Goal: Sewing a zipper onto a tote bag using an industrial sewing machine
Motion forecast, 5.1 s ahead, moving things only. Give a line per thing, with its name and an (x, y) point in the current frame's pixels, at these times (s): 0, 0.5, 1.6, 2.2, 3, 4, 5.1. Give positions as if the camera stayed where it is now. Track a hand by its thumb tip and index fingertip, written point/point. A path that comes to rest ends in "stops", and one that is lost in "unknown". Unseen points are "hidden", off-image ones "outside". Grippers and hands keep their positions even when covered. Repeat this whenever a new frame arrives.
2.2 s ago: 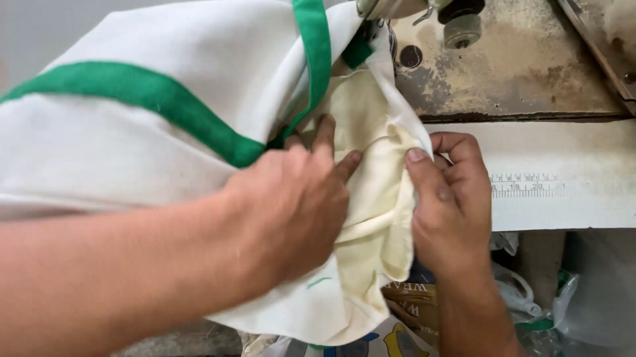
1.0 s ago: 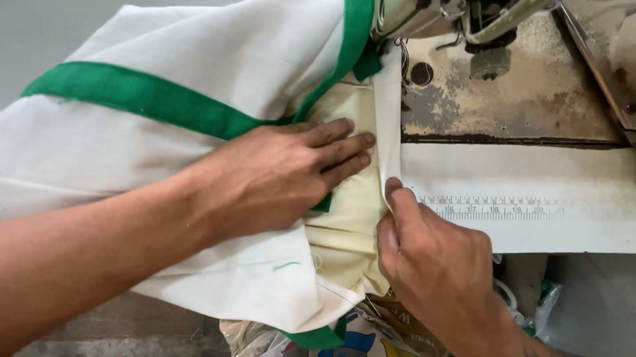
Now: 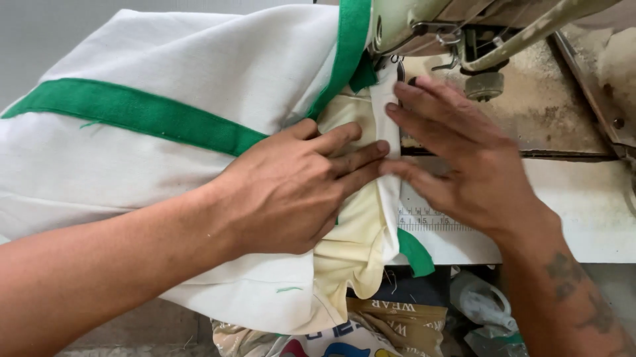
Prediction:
white tote bag with green straps: (214, 159) (191, 135) (192, 133) (198, 141) (241, 213) (228, 202) (222, 187)
left hand: (349, 207)/(394, 156) (332, 133)/(326, 91) (348, 154)/(378, 107) (350, 303)/(331, 229) (452, 324)/(428, 315) (337, 226)/(348, 147) (353, 214)/(386, 149)
right hand: (392, 156)/(400, 119) (368, 196)/(382, 93) (364, 191)/(384, 88) (393, 186)/(432, 93) (413, 238)/(437, 238) (411, 247)/(425, 254) (382, 242)/(403, 235)

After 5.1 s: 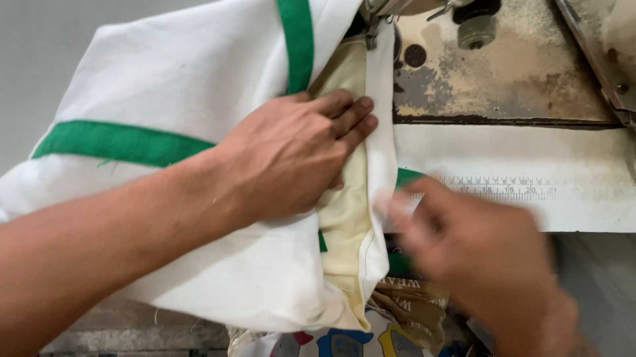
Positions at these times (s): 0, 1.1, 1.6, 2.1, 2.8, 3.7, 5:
white tote bag with green straps: (219, 154) (211, 130) (211, 128) (202, 115) (195, 82) (220, 149) (219, 134)
left hand: (348, 183)/(381, 117) (332, 139)/(367, 103) (327, 158)/(374, 123) (333, 130)/(373, 93) (321, 215)/(344, 154) (332, 166)/(345, 125) (254, 24)/outside
right hand: (375, 209)/(397, 202) (371, 163)/(380, 118) (369, 167)/(379, 112) (366, 156)/(376, 99) (394, 141)/(413, 71) (383, 193)/(406, 168) (321, 101)/(304, 10)

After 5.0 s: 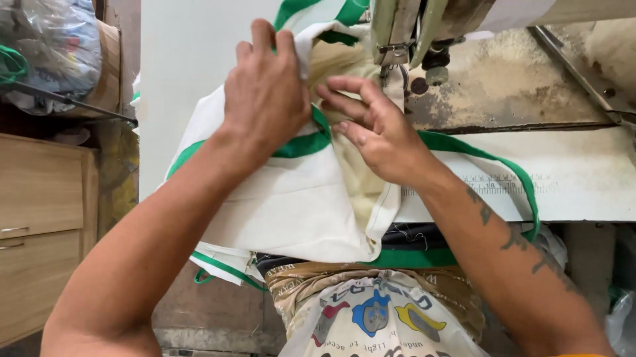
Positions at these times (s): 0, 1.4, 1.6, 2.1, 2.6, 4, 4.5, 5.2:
white tote bag with green straps: (278, 154) (287, 175) (287, 177) (280, 170) (295, 188) (298, 181) stops
left hand: (300, 82)/(284, 25) (310, 108)/(317, 121) (320, 117)/(321, 118) (352, 169)/(361, 138) (345, 163)/(348, 154) (361, 173)/(368, 118) (356, 156)/(373, 110) (336, 102)/(337, 111)
right hand: (343, 127)/(328, 74) (383, 162)/(388, 160) (396, 155)/(400, 150) (410, 166)/(419, 165) (411, 257)/(403, 248) (411, 260)/(415, 259) unknown

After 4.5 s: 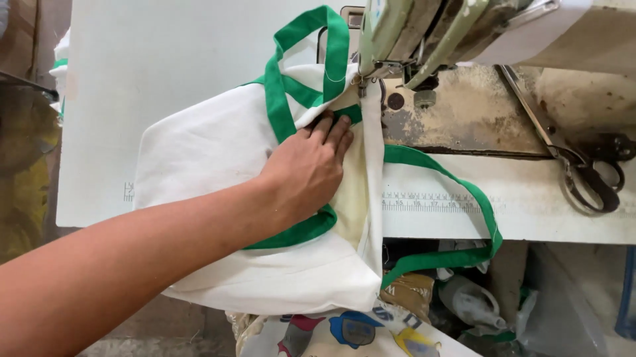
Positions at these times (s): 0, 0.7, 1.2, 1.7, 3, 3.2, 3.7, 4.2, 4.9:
white tote bag with green straps: (263, 188) (263, 190) (268, 196) (274, 198) (265, 188) (261, 183) (264, 182) stops
left hand: (331, 172)/(352, 127) (315, 114)/(314, 123) (312, 124)/(326, 115) (368, 170)/(363, 178) (338, 212)/(364, 180) (349, 210)/(339, 218) (346, 206)/(362, 175) (352, 202)/(358, 183) (353, 207)/(363, 189)

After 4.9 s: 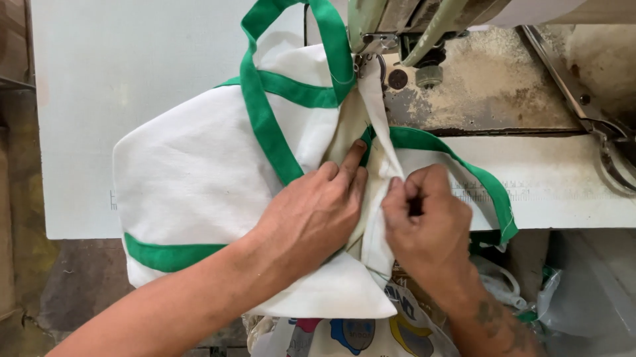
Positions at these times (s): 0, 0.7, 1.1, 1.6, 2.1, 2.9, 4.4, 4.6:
left hand: (349, 199)/(360, 177) (339, 207)/(351, 171) (353, 211)/(354, 207) (365, 215)/(363, 162) (364, 196)/(368, 137) (357, 191)/(363, 158) (294, 97)/(288, 85) (306, 101)/(314, 104)
right hand: (396, 186)/(405, 197) (353, 220)/(363, 207) (365, 231)/(376, 211) (384, 226)/(375, 224) (379, 168)/(368, 145) (374, 179)/(374, 142) (356, 180)/(356, 151) (358, 179)/(360, 148)

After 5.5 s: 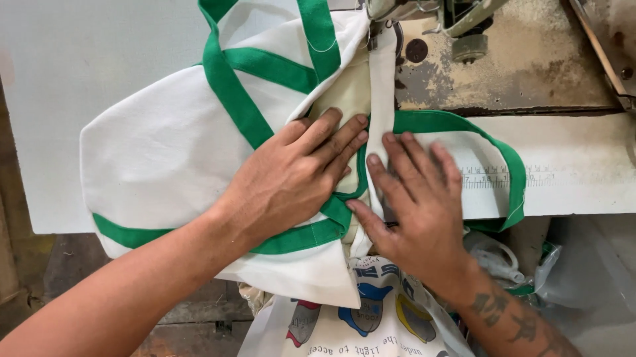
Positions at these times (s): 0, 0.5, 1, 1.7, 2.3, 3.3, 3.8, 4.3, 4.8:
white tote bag with green straps: (243, 164) (239, 162) (238, 165) (256, 174) (253, 179) (248, 173) stops
left hand: (341, 169)/(367, 129) (362, 183)/(368, 129) (352, 179)/(356, 137) (377, 184)/(374, 133) (365, 169)/(371, 129) (356, 174)/(369, 130) (338, 169)/(369, 133) (343, 164)/(370, 132) (349, 163)/(371, 121)
right hand: (338, 213)/(364, 152) (376, 210)/(386, 217) (371, 216)/(374, 213) (366, 274)/(365, 275) (377, 172)/(374, 130) (368, 172)/(380, 109) (372, 170)/(378, 113) (371, 175)/(373, 124) (370, 176)/(373, 119)

